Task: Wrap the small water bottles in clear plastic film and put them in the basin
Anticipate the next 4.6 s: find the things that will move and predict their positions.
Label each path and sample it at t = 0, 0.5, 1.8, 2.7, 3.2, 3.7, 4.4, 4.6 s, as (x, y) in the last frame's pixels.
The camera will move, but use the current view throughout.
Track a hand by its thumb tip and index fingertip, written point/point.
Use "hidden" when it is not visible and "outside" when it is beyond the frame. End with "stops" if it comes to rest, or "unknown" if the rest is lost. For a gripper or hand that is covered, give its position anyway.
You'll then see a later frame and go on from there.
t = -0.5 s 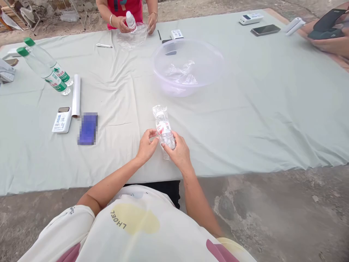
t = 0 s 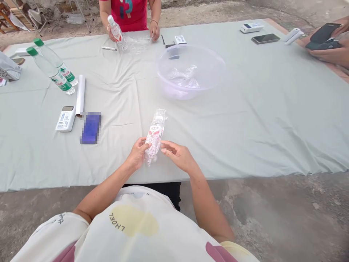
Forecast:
small water bottle with red label: (155, 135) (142, 142) (125, 76) (111, 51) stops
sheet of clear plastic film: (155, 137) (142, 144) (126, 78) (112, 50) stops
sheet of clear plastic film: hidden hidden hidden hidden hidden (188, 75) (151, 128) (138, 138)
left hand: (153, 143)/(150, 139) (130, 148)/(133, 142) (141, 139)/(147, 136) (141, 139)/(147, 136) (141, 140)/(146, 138) (141, 140)/(147, 138) (142, 129)/(149, 128) (136, 129)/(140, 124)
right hand: (163, 146)/(162, 139) (163, 123)/(154, 124) (121, 61)/(123, 58) (169, 56)/(167, 52) (183, 82)/(186, 80) (196, 62)/(203, 60) (159, 140)/(162, 139) (165, 146)/(165, 144)

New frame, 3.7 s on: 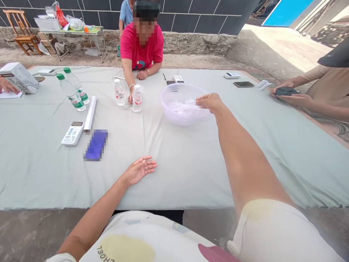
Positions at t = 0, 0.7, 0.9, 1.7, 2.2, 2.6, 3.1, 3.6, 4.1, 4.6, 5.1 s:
sheet of clear plastic film: (189, 107) (155, 150) (141, 158) (143, 162) (135, 164) (143, 157) (140, 147) (147, 151) (148, 154) stops
left hand: (146, 160)/(151, 158) (148, 149)/(154, 149) (143, 149)/(145, 144) (126, 157)/(126, 158) (112, 159)/(114, 155) (135, 175)/(137, 157) (136, 152)/(137, 145) (138, 160)/(141, 146) (136, 166)/(141, 150) (135, 148)/(137, 138) (124, 103)/(115, 92)
right hand: (196, 99)/(201, 98) (166, 162)/(168, 161) (170, 168)/(170, 166) (164, 153)/(170, 154) (162, 157)/(164, 157) (170, 153)/(173, 151) (163, 158)/(167, 160) (184, 165)/(185, 166) (157, 147)/(155, 146) (146, 162)/(142, 158) (173, 161)/(169, 155)

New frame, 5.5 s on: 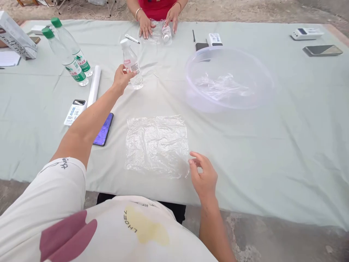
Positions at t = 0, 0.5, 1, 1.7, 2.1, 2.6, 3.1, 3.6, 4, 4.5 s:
small water bottle with red label: (132, 65) (139, 141) (136, 144) (138, 149) (139, 147) (152, 143) (162, 141) (172, 141) (186, 141) (191, 146)
sheet of clear plastic film: (158, 146) (158, 146) (158, 146) (158, 149) (160, 150) (167, 146) (170, 143) (174, 140) (185, 137) (190, 145)
left hand: (135, 73)/(130, 70) (139, 141)/(143, 141) (128, 165)/(126, 166) (134, 166)/(134, 169) (135, 166)/(138, 168) (161, 173)/(165, 166) (174, 175)/(176, 169) (183, 195)/(188, 190) (166, 158)/(173, 150) (179, 159)/(175, 150)
right hand: (192, 160)/(190, 154) (141, 149)/(148, 133) (139, 150)/(144, 139) (131, 126)/(124, 127) (138, 125)/(134, 128) (149, 133)/(153, 128) (176, 129)/(173, 124) (175, 141)/(175, 129) (180, 147)/(184, 138) (191, 150)/(196, 142)

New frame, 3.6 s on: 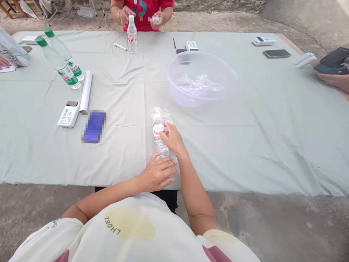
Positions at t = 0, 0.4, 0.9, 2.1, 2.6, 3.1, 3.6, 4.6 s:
small water bottle with red label: (132, 35) (132, 35) (132, 35) (132, 35) (132, 35) (132, 35) (132, 35) (123, 76)
small water bottle with red label: (160, 132) (172, 131) (177, 136) (145, 148) (142, 141) (142, 131) (142, 75) (143, 31)
sheet of clear plastic film: (162, 132) (171, 129) (177, 137) (144, 149) (141, 141) (142, 132) (142, 78) (142, 32)
left hand: (172, 177)/(176, 173) (155, 148)/(161, 140) (166, 147)/(163, 141) (130, 139)/(139, 142) (139, 135)/(145, 142) (137, 137)/(147, 135) (141, 140)/(145, 134) (140, 139)/(146, 136)
right hand: (162, 132)/(162, 123) (167, 137)/(169, 129) (176, 139)/(181, 132) (161, 141)/(165, 142) (155, 132)/(157, 131) (157, 116)/(161, 117) (148, 61)/(150, 60) (119, 73)/(116, 66)

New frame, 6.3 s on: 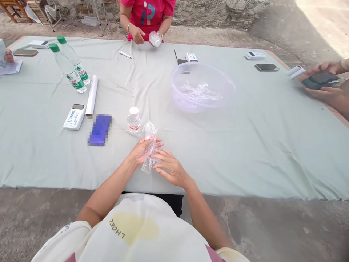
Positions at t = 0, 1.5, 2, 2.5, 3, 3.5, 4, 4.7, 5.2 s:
small water bottle with red label: (134, 121) (134, 121) (134, 121) (134, 121) (134, 121) (134, 119) (157, 149) (148, 151) (149, 153)
sheet of clear plastic film: (149, 147) (164, 149) (159, 151) (162, 150) (167, 155) (167, 155) (167, 155) (167, 155) (167, 160)
left hand: (152, 136)/(156, 136) (166, 158)/(162, 156) (133, 151)/(131, 153) (144, 149)/(151, 141) (146, 168)/(147, 144) (147, 169)/(148, 142) (147, 169)/(147, 140) (136, 167)/(133, 147) (136, 171)/(136, 173)
right hand: (159, 169)/(154, 172) (174, 139)/(173, 140) (189, 134)/(188, 135) (163, 148)/(166, 136) (195, 159)/(194, 147) (129, 126)/(134, 114) (153, 147)/(158, 148) (145, 146)/(158, 138) (141, 135)/(137, 139)

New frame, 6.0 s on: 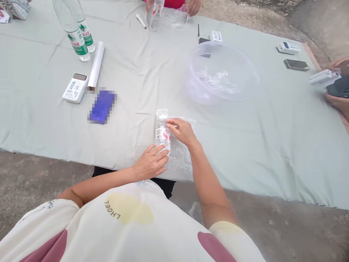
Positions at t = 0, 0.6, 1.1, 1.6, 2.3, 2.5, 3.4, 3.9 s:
small water bottle with red label: (162, 134) (171, 135) (183, 139) (189, 138) (163, 137) (161, 147) (164, 136) (176, 57)
sheet of clear plastic film: (174, 146) (180, 141) (188, 144) (192, 140) (165, 139) (162, 149) (161, 137) (173, 61)
left hand: (165, 166)/(167, 160) (178, 173)/(177, 161) (174, 203)/(183, 202) (175, 152)/(173, 148) (162, 154)/(159, 138) (158, 162)/(160, 143) (148, 126)/(165, 136) (158, 136)/(160, 132)
right hand: (167, 125)/(164, 123) (178, 132)/(177, 125) (195, 140)/(192, 132) (184, 146)/(197, 134) (190, 139)/(182, 135) (173, 134)/(169, 134) (166, 122)/(167, 121) (180, 29)/(185, 27)

